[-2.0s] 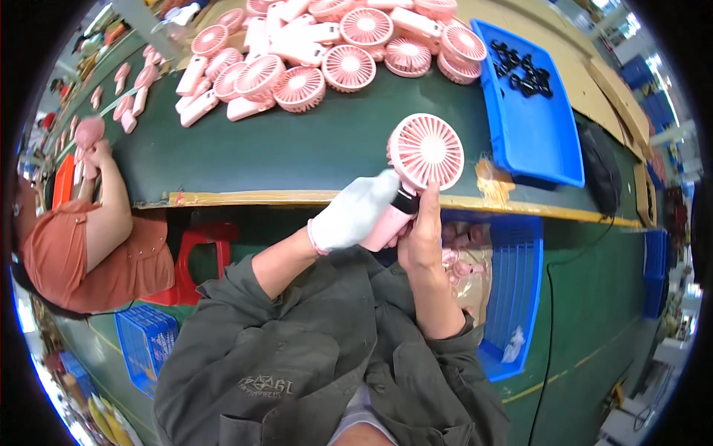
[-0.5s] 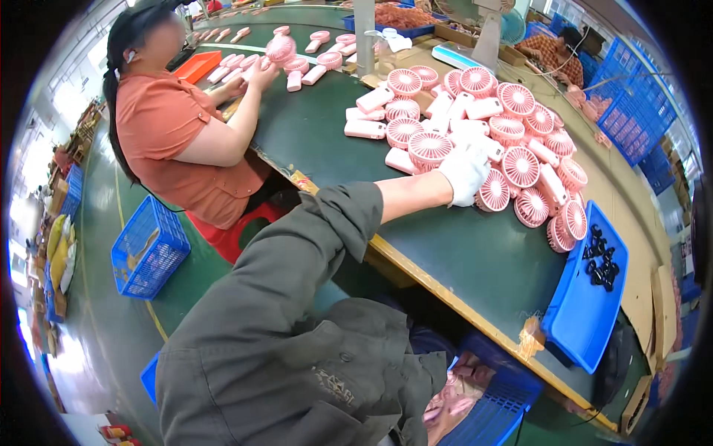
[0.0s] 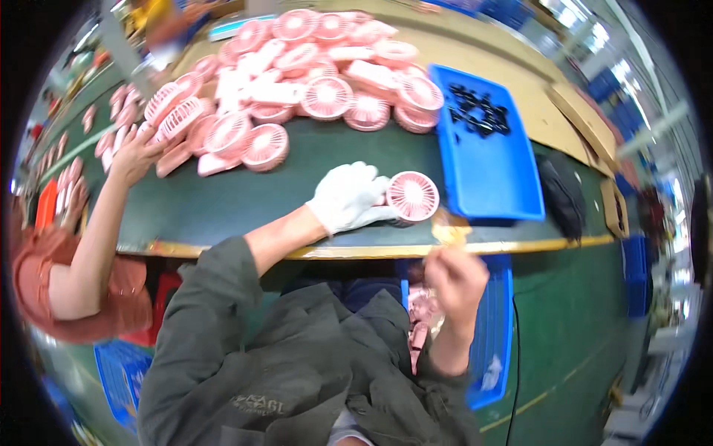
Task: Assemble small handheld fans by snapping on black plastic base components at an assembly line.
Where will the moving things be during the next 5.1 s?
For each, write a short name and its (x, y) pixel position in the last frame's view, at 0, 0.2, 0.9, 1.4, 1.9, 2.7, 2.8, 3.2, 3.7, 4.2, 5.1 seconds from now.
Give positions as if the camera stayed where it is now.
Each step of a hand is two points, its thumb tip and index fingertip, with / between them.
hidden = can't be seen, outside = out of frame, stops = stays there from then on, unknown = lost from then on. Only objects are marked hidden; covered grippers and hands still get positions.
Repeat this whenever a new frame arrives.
pink handheld fan: (399, 197) (414, 219) (394, 213) (334, 196) (326, 214) (371, 242) (373, 244) (394, 256) (405, 249) (418, 258) (435, 262)
black plastic clip: hidden hidden (492, 154) (391, 214) (383, 225) (369, 243) (370, 244) (366, 266) (383, 252) (385, 251) (404, 259)
left hand: (391, 215)/(378, 193) (394, 237)/(382, 217) (401, 229)/(371, 226) (366, 218)/(373, 217) (349, 213)/(356, 246) (348, 222)/(371, 264) (350, 222)/(373, 265) (373, 285)/(380, 264) (397, 281)/(387, 272) (396, 289)/(386, 282) (399, 291)/(394, 282)
right hand: (434, 259)/(438, 256) (506, 143)/(509, 146) (483, 157)/(485, 149) (391, 209)/(386, 206) (346, 235)/(355, 228) (396, 234)/(360, 250) (395, 235)/(361, 252) (369, 261)/(371, 226) (416, 242)/(367, 237) (390, 253)/(380, 240) (388, 274)/(388, 248)

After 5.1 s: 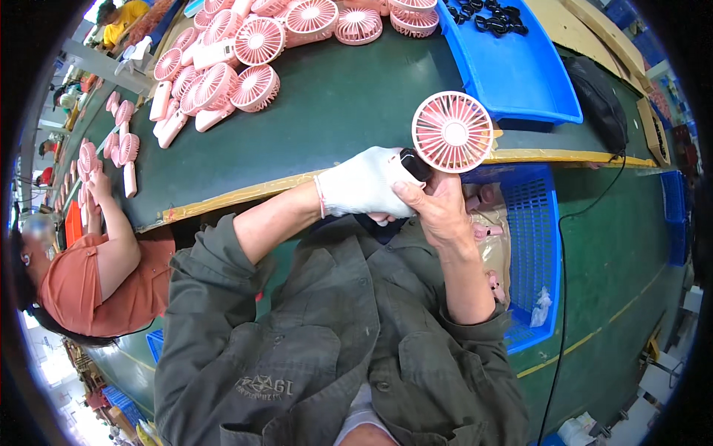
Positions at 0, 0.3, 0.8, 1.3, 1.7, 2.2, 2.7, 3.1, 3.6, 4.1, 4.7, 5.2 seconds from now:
pink handheld fan: (439, 151) (452, 165) (495, 217) (470, 265) hidden hidden hidden hidden hidden hidden hidden hidden
pink handheld fan: (245, 96) (245, 96) (245, 96) (245, 96) (278, 107) (363, 146) (326, 118) (327, 108) (349, 119) (392, 144) (443, 166) (487, 182)
black plastic clip: (414, 165) (435, 177) hidden hidden hidden hidden hidden hidden hidden hidden hidden hidden
black plastic clip: hidden hidden hidden hidden hidden hidden (435, 111) (375, 156) (339, 154) (388, 157) (417, 180) hidden
left hand: (416, 205)/(409, 195) (414, 215)/(418, 206) (413, 218)/(413, 175) (249, 112)/(230, 98) (288, 117)/(265, 120) (360, 166)/(334, 152) (332, 138)/(312, 143) (343, 135)/(352, 137) (364, 152)/(354, 150) (361, 130)/(397, 179) (388, 152)/(425, 188) (422, 212)/(415, 157)
right hand: (397, 184)/(395, 156) (425, 199)/(413, 154) (481, 214)/(467, 192) (455, 260)/(461, 260) (472, 20)/(476, 22) (497, 35)/(502, 35) (438, 127)/(456, 88) (375, 169)/(381, 138) (400, 145)/(380, 155) (421, 140)/(375, 155) (434, 189)/(400, 142) (479, 191)/(448, 161)

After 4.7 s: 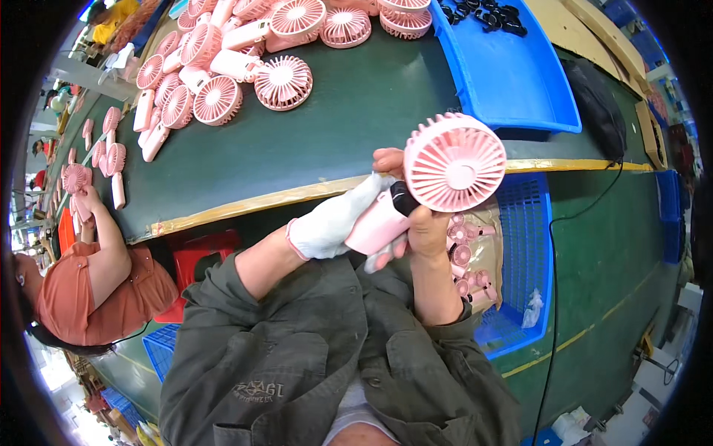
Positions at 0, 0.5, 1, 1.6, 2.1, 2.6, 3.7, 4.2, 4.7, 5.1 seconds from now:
pink handheld fan: (432, 185) (479, 201) (462, 269) hidden hidden hidden hidden hidden hidden hidden
pink handheld fan: (271, 77) (271, 77) (306, 81) (372, 114) (366, 108) (333, 76) (363, 140) (410, 161) (464, 218) (478, 238)
black plastic clip: hidden hidden hidden hidden (465, 3) (441, 130) (365, 174) (382, 182) (440, 224) hidden
left hand: (374, 169)/(413, 204) (410, 230)/(404, 173) (304, 117)/(294, 64) (370, 141)/(338, 127) (357, 123)/(333, 119) (325, 84)/(339, 92) (348, 151)/(366, 180) (366, 149)/(393, 195) (421, 227)/(416, 220) (285, 46)/(275, 35)
right hand: (421, 215)/(387, 156) (470, 209)/(439, 176) (458, 254)/(456, 256) (475, 22)/(473, 20) (470, 7)/(468, 7) (430, 138)/(451, 125) (395, 151)/(352, 159) (396, 169)/(375, 159) (448, 243)/(405, 172) (470, 237)/(468, 233)

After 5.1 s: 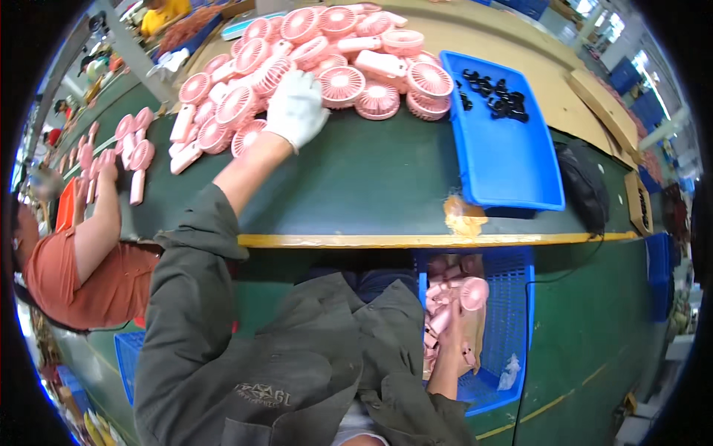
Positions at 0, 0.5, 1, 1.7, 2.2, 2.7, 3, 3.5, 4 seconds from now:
pink handheld fan: (330, 88) (362, 149) (357, 187) (369, 209) (312, 165) (346, 185) (373, 195) (407, 223) (412, 237)
black plastic clip: hidden hidden hidden (478, 153) (379, 211) (337, 214) (372, 222) (384, 236) (385, 246)
left hand: (323, 108)/(317, 96) (351, 158)/(353, 134) (352, 206)/(344, 189) (369, 226)/(345, 209) (333, 189)/(341, 184) (356, 212)/(349, 212) (367, 206)/(371, 229) (376, 205)/(391, 253) (395, 280)/(396, 265)
right hand: (454, 301)/(453, 298) (454, 235)/(455, 232) (473, 110)/(474, 109) (483, 162)/(486, 162) (373, 224)/(384, 213) (379, 209)/(361, 223) (400, 210)/(365, 207) (390, 227)/(384, 212) (387, 249)/(380, 227)

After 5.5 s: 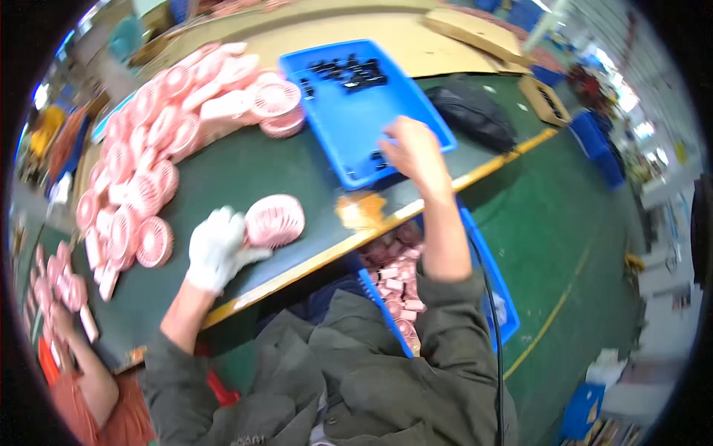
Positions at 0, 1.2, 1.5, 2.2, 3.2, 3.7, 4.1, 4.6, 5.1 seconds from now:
pink handheld fan: (261, 226) (287, 275) (244, 242) (249, 239) (325, 250) (380, 244) (415, 275) hidden hidden
pink handheld fan: (264, 99) (264, 99) (264, 99) (264, 99) (264, 99) (264, 99) (264, 99) (265, 160) (294, 252)
black plastic clip: (380, 161) (346, 228) (316, 258) (255, 272) (330, 264) (365, 260) hidden hidden hidden
left hand: (263, 254)/(239, 232) (277, 284)/(258, 278) (256, 257)/(246, 264) (271, 268)/(264, 262) (286, 244)/(318, 280) (355, 278)/(354, 258) (263, 136)/(250, 104) (259, 194)/(248, 177) (293, 271)/(266, 257)
right hand: (385, 147)/(389, 140) (340, 235)/(343, 217) (317, 268)/(318, 244) (281, 259)/(277, 272) (299, 272)/(304, 238) (369, 264)/(332, 227) (403, 272)/(400, 269) (377, 216)/(375, 225) (372, 85)/(363, 82)

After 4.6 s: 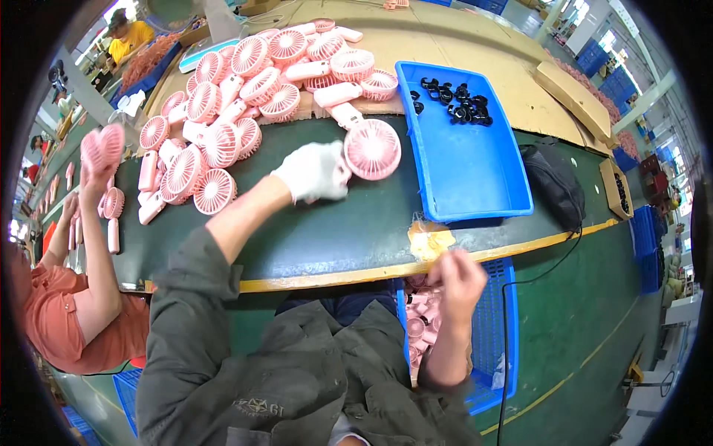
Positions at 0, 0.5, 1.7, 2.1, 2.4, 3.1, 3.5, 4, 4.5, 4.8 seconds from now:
pink handheld fan: (361, 157) (357, 258) (314, 202) (309, 231) (326, 227) (395, 284) (411, 282) (441, 305) (456, 328) hidden
black plastic clip: hidden hidden (333, 265) (296, 261) (317, 269) (359, 284) (385, 293) hidden hidden hidden
left hand: (344, 188)/(338, 167) (352, 275)/(330, 251) (329, 250)/(331, 239) (314, 261)/(311, 260) (325, 240)/(331, 252) (365, 281)/(370, 297) (373, 301)/(374, 302) (374, 345)/(390, 308) (324, 374)/(328, 346) (326, 361)/(329, 338)
right hand: (446, 253)/(441, 261) (479, 123)/(472, 116) (334, 279)/(333, 260) (341, 271)/(326, 280) (361, 262)/(349, 264) (364, 292)/(371, 260) (399, 314)/(385, 259) (431, 304)/(415, 285) (450, 318)/(445, 316) (451, 329)/(438, 329)

